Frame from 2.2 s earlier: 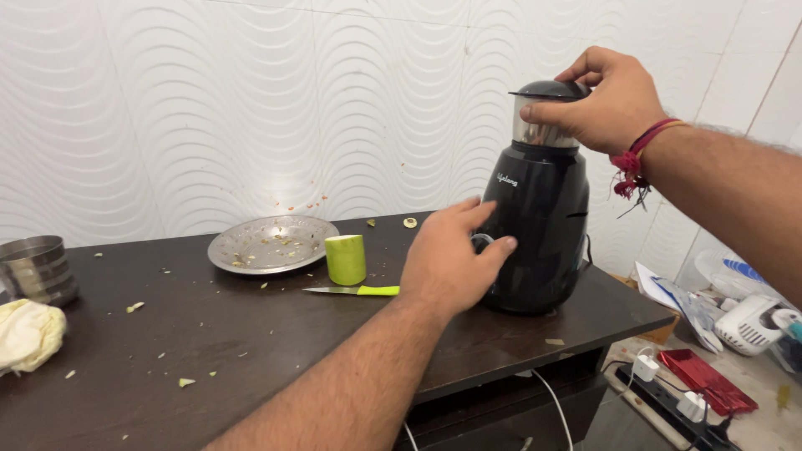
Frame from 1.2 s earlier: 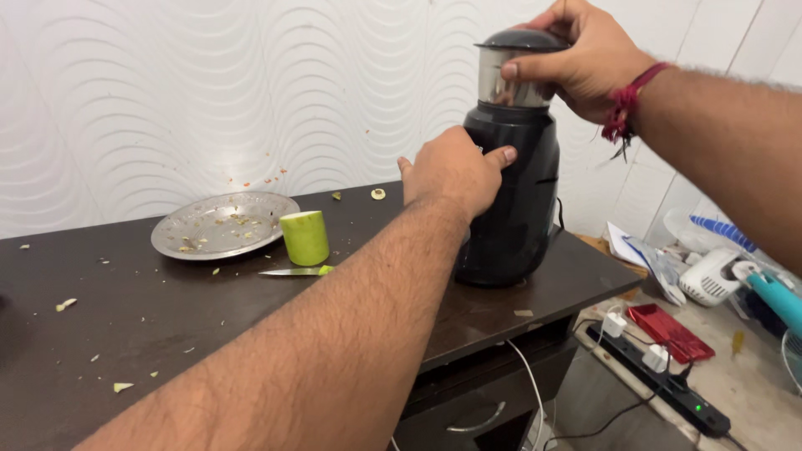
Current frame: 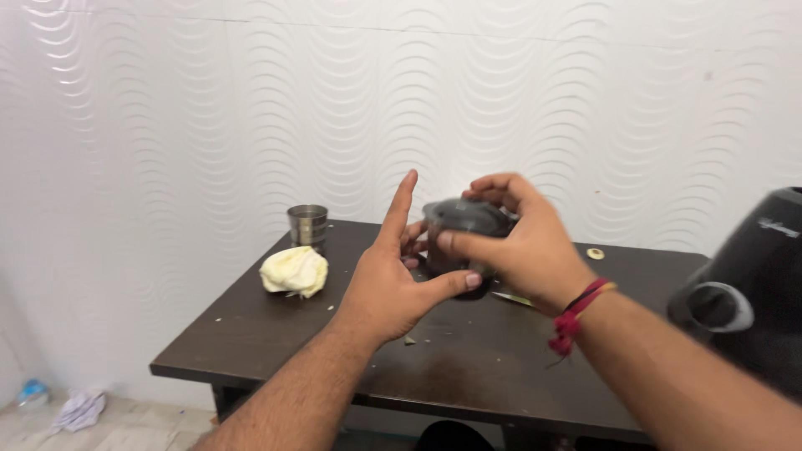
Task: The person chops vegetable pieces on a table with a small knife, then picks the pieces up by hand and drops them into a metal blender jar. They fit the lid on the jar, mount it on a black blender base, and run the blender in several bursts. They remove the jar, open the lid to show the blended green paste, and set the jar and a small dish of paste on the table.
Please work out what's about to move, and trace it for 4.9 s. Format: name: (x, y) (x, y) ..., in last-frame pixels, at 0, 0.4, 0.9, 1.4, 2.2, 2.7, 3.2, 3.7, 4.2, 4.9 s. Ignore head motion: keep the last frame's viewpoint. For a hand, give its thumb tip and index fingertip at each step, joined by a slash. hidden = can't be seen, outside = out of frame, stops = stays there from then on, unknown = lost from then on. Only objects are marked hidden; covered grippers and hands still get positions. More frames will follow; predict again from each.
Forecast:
steel blender jar: (461, 254) (383, 275) (372, 260) (376, 267) (376, 279) (377, 273) (379, 267) (389, 248) (389, 254) (389, 258)
black domed jar lid: (466, 214) (387, 243) (372, 227) (378, 232) (378, 246) (370, 243) (385, 236) (399, 202) (440, 201) (478, 227)
round steel plate: (444, 240) (444, 240) (465, 255) (435, 303) (441, 348) stops
left hand: (477, 281)/(408, 173) (412, 287)/(364, 218) (402, 266)/(343, 214) (412, 276)/(344, 221) (432, 293)/(355, 243) (424, 282)/(378, 240) (434, 287)/(371, 233) (425, 285)/(364, 232) (426, 293)/(368, 222) (416, 315)/(375, 212)
right hand: (446, 242)/(467, 192) (428, 262)/(444, 193) (451, 289)/(437, 275) (424, 305)/(420, 295) (344, 272)/(362, 233) (334, 251)/(369, 230) (360, 232)/(367, 224) (401, 161)/(398, 196) (450, 139)/(424, 168) (517, 179)/(456, 184)

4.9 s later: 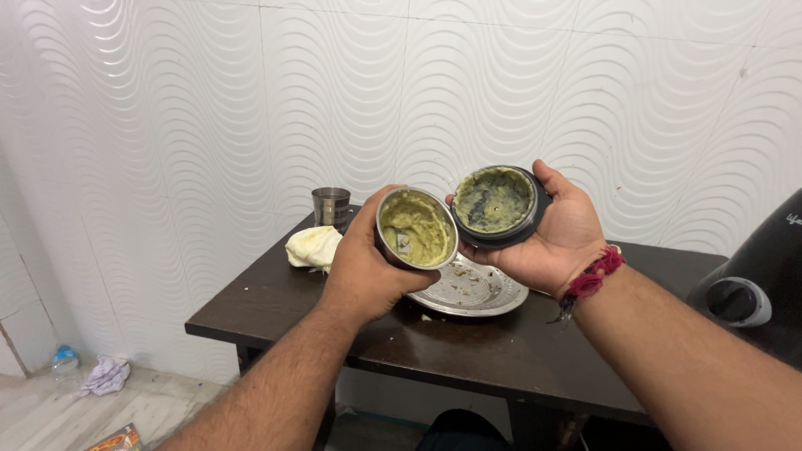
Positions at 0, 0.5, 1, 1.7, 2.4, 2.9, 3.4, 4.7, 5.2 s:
steel blender jar: (415, 231) (405, 254) (398, 246) (403, 246) (400, 242) (405, 248) (411, 253) (395, 260) (398, 268)
black domed jar lid: (496, 205) (524, 237) (502, 247) (487, 244) (496, 225) (477, 230) (460, 226) (405, 244) (412, 240)
left hand: (438, 281)/(404, 190) (426, 298)/(391, 209) (424, 281)/(380, 202) (429, 284)/(386, 211) (430, 279)/(378, 207) (432, 289)/(386, 214) (438, 298)/(392, 219) (435, 302)/(393, 259) (435, 297)/(393, 256)
right hand: (533, 162)/(477, 166) (564, 193)/(498, 203) (539, 194)/(477, 208) (524, 196)/(463, 207) (541, 177)/(468, 186) (502, 171)/(458, 190) (471, 177)/(441, 198) (364, 289)/(389, 202) (386, 250)/(388, 218)

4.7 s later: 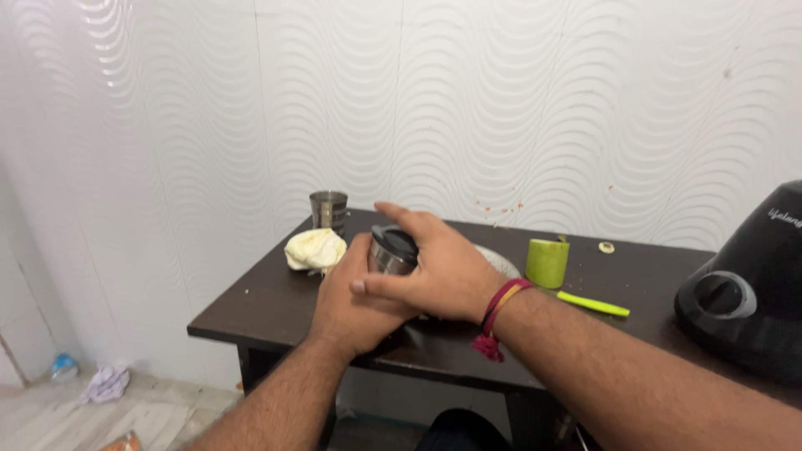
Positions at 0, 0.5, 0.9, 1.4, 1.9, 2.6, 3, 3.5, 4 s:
steel blender jar: (390, 261) (392, 268) (400, 253) (375, 247) (377, 249) (384, 246) (388, 246) (380, 240) (380, 241)
black domed jar lid: (397, 243) (404, 239) (479, 213) (583, 298) (601, 266) (609, 261) stops
round steel plate: (496, 263) (496, 263) (496, 263) (496, 263) (496, 263) (496, 263) (496, 263) (496, 263) (467, 289)
small green-handled knife: (568, 297) (568, 297) (568, 297) (568, 297) (568, 297) (566, 303) (571, 299) (504, 279) (488, 282)
left hand: (430, 301)/(388, 259) (429, 295)/(388, 257) (431, 282)/(382, 234) (411, 262)/(365, 234) (414, 266)/(364, 240) (421, 273)/(375, 228) (421, 276)/(375, 226) (417, 269)/(358, 213) (411, 278)/(353, 210)
right hand: (359, 289)/(382, 203) (380, 250)/(382, 219) (510, 172)/(461, 193) (610, 248)/(560, 292) (609, 235)/(603, 250) (583, 311)/(578, 300) (589, 290)/(576, 285) (507, 284)/(505, 268) (498, 285)/(494, 286)

